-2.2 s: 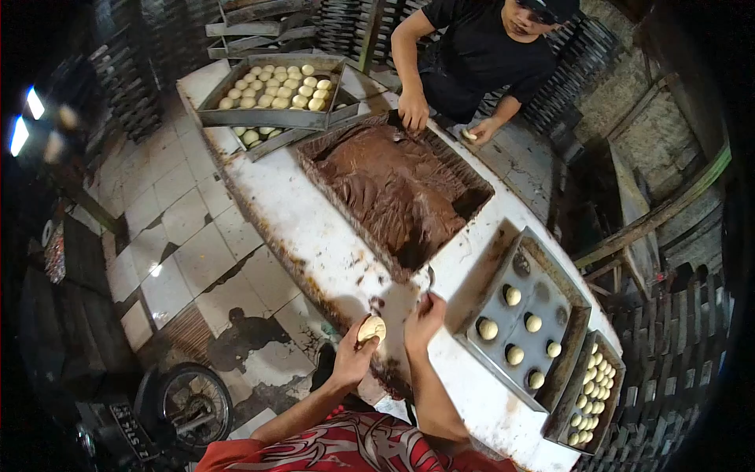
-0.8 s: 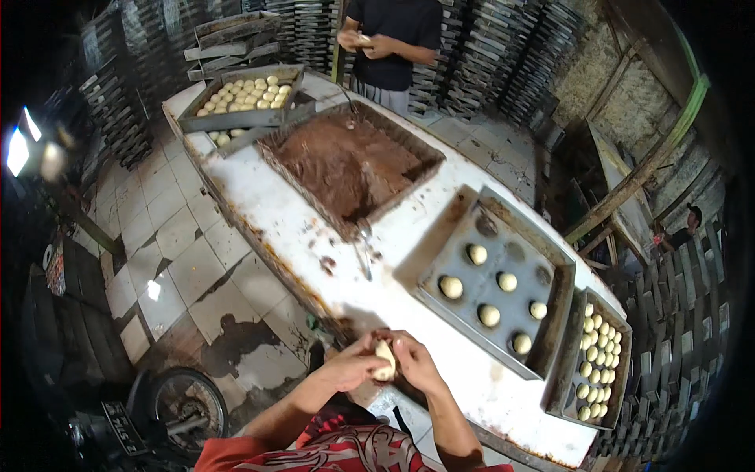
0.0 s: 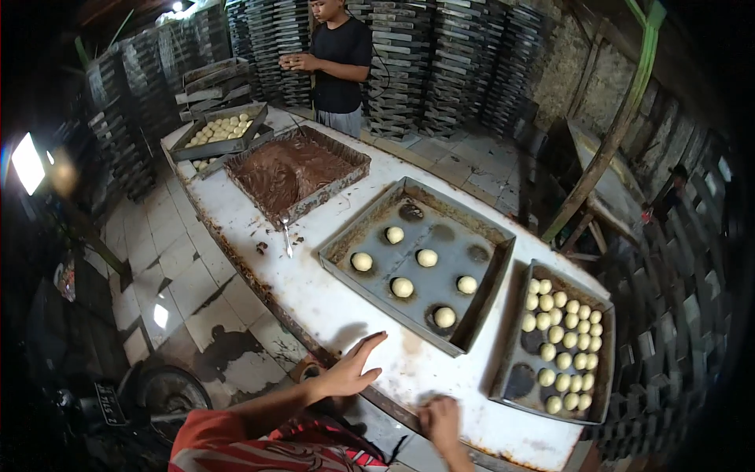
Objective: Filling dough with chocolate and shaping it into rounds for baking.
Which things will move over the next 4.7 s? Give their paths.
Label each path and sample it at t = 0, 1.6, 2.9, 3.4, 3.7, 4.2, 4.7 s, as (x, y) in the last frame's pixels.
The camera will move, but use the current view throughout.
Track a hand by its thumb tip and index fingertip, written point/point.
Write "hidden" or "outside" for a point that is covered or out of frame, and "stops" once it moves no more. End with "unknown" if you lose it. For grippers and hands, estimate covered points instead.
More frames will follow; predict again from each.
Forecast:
metal spoon: (287, 236) (287, 236) (291, 229) (279, 190) (281, 204) (283, 231) (298, 248)
pale dough ball: hidden hidden (246, 272) (262, 237) (250, 238) (226, 239) (281, 343)
left hand: (381, 373)/(386, 337) (270, 326)/(288, 323) (247, 276)/(251, 265) (252, 249)/(267, 238) (241, 239)/(253, 239) (209, 240)/(222, 234) (275, 346)/(283, 336)
right hand: (425, 404)/(428, 400) (526, 317)/(530, 324) (290, 249)/(303, 241) (286, 200)/(288, 198) (285, 219)/(289, 220) (290, 256)/(291, 246) (283, 314)/(285, 308)

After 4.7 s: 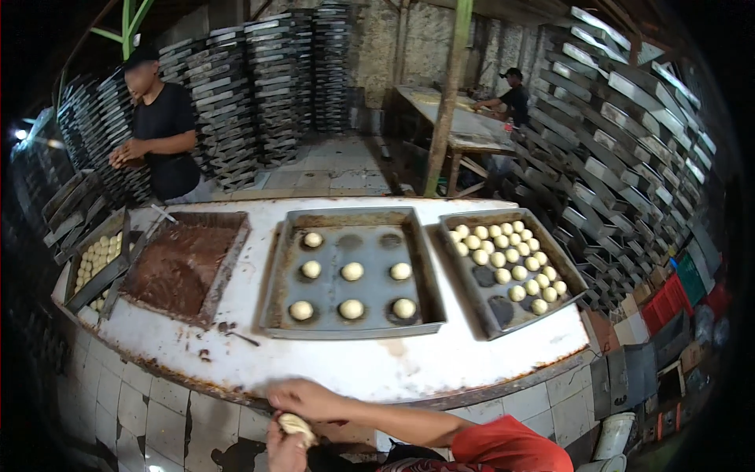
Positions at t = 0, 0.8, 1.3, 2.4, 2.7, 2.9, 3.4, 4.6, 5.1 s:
metal spoon: (237, 334) (237, 334) (237, 334) (237, 334) (237, 334) (237, 334) (237, 334) (178, 315) (223, 326)
pale dough ball: (295, 427) (400, 404) (456, 382) (356, 239) stops
pale dough ball: (517, 293) (517, 293) (517, 293) (522, 274) (513, 300) (472, 360) (318, 395) (174, 342) (233, 357)
left hand: (293, 433)/(291, 420) (388, 404)/(367, 376) (280, 397)/(282, 386) (290, 420)/(300, 424) (363, 448)/(372, 452) (430, 390)/(444, 384) (312, 408)/(315, 385) (160, 346)/(171, 334) (210, 354)/(209, 334)
right hand: (277, 401)/(273, 395) (456, 369)/(458, 367) (448, 388)/(454, 384) (516, 282)/(516, 282) (505, 304)/(510, 298) (474, 370)/(478, 358) (292, 341)/(292, 346) (189, 317)/(186, 315) (249, 343)/(245, 333)

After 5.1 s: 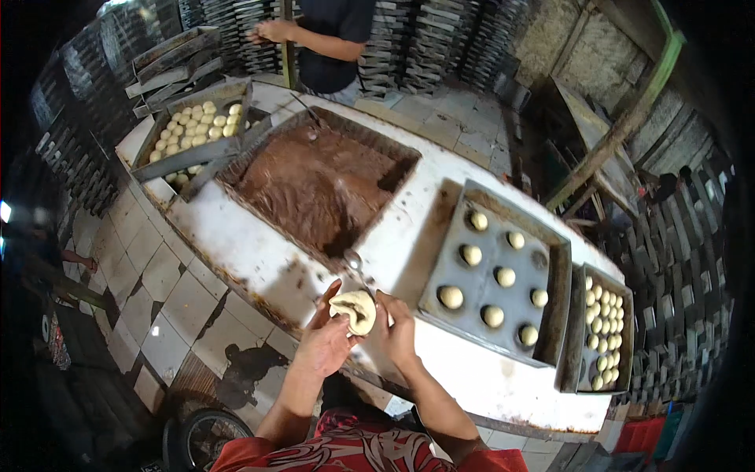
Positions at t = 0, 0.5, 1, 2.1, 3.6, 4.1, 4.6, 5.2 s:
metal baking tray with round marks: hidden hidden hidden hidden hidden hidden (724, 247) (543, 249)
pale dough ball: (353, 312) (509, 377) hidden (551, 257) (551, 257) (551, 257) (551, 257) hidden
left hand: (348, 319)/(346, 286) (518, 388)/(523, 372) (492, 410)/(508, 384) (479, 422)/(491, 405) (617, 417)/(618, 411) (610, 440)/(609, 436) outside outside
right hand: (384, 307)/(382, 293) (524, 409)/(523, 405) (520, 402)/(523, 400) (578, 297)/(583, 285) unknown

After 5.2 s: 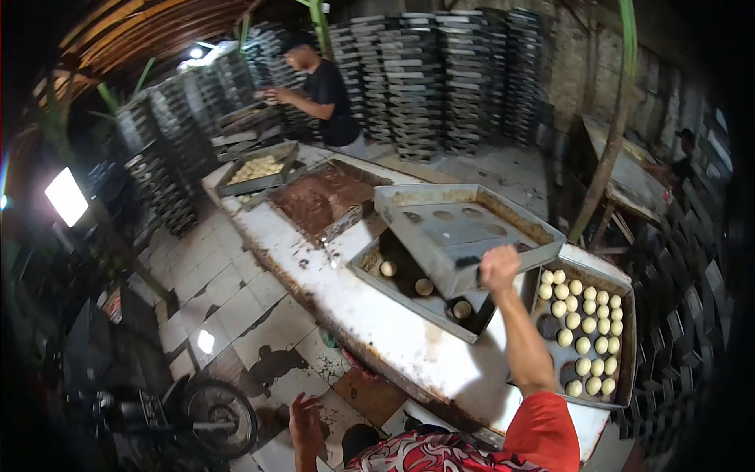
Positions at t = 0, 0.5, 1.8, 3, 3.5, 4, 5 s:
metal spoon: (327, 251) (327, 251) (327, 251) (327, 251) (303, 230) (309, 236) (323, 249)
metal baking tray with round marks: (466, 232) (438, 249) stops
pale dough ball: hidden hidden (325, 382) (290, 301) (300, 260) (276, 246) (291, 347)
left hand: (314, 409)/(305, 395) (377, 314)/(380, 289) (327, 385)/(339, 386) (282, 302)/(295, 295) (294, 263)/(303, 260) (267, 242)/(282, 245) (295, 342)/(311, 327)
right hand: (484, 256)/(488, 265) (428, 305)/(437, 317) (318, 406)/(319, 391) (323, 259)/(329, 259) (307, 237)/(307, 235) (327, 240)/(328, 240) (282, 335)/(287, 329)

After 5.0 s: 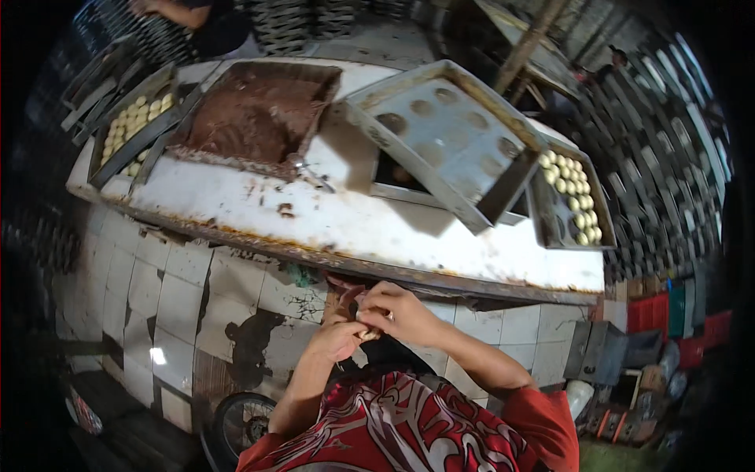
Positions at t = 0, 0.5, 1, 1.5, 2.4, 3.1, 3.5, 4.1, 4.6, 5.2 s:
pale dough ball: (370, 330) (507, 269) (518, 272) (515, 275) (469, 190) stops
pale dough ball: hidden (585, 241) (585, 241) (585, 241) (581, 242) (388, 387) (334, 327) (296, 205) (224, 174) (344, 322)
left hand: (367, 321)/(365, 290) (516, 279)/(511, 266) (476, 284)/(471, 261) (456, 275)/(460, 260) (508, 314)/(504, 300) (386, 394)/(380, 378) (331, 335)/(321, 315) (302, 221)/(308, 209) (227, 201)/(230, 181) (337, 315)/(339, 300)
right hand: (363, 327)/(359, 313) (519, 297)/(521, 279) (515, 269)/(515, 265) (511, 277)/(515, 266) (574, 221)/(574, 217) (355, 374)/(347, 370) (319, 179)/(323, 170) (313, 169)/(317, 170) (344, 208)/(330, 185) (337, 317)/(327, 310)

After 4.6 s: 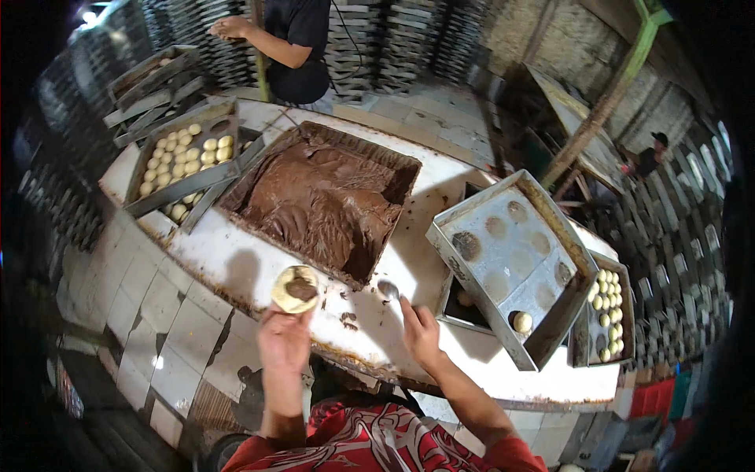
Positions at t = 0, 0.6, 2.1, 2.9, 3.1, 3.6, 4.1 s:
metal spoon: (393, 294) (382, 305) stops
pale dough ball: (295, 289) (397, 441) hidden hidden (546, 294) stops
pale dough ball: hidden hidden hidden hidden hidden (553, 377) outside
left hand: (294, 316)/(295, 287) (386, 429)/(391, 416) (516, 425)/(519, 406) (509, 427)/(521, 400) (520, 427)/(526, 403) (514, 413)/(520, 403) outside/(393, 468)
right hand: (404, 323)/(397, 303) (391, 436)/(382, 428) (531, 383)/(533, 378) (538, 289)/(538, 283) (584, 282)/(582, 281) (552, 390)/(559, 381) (372, 407)/(363, 407)

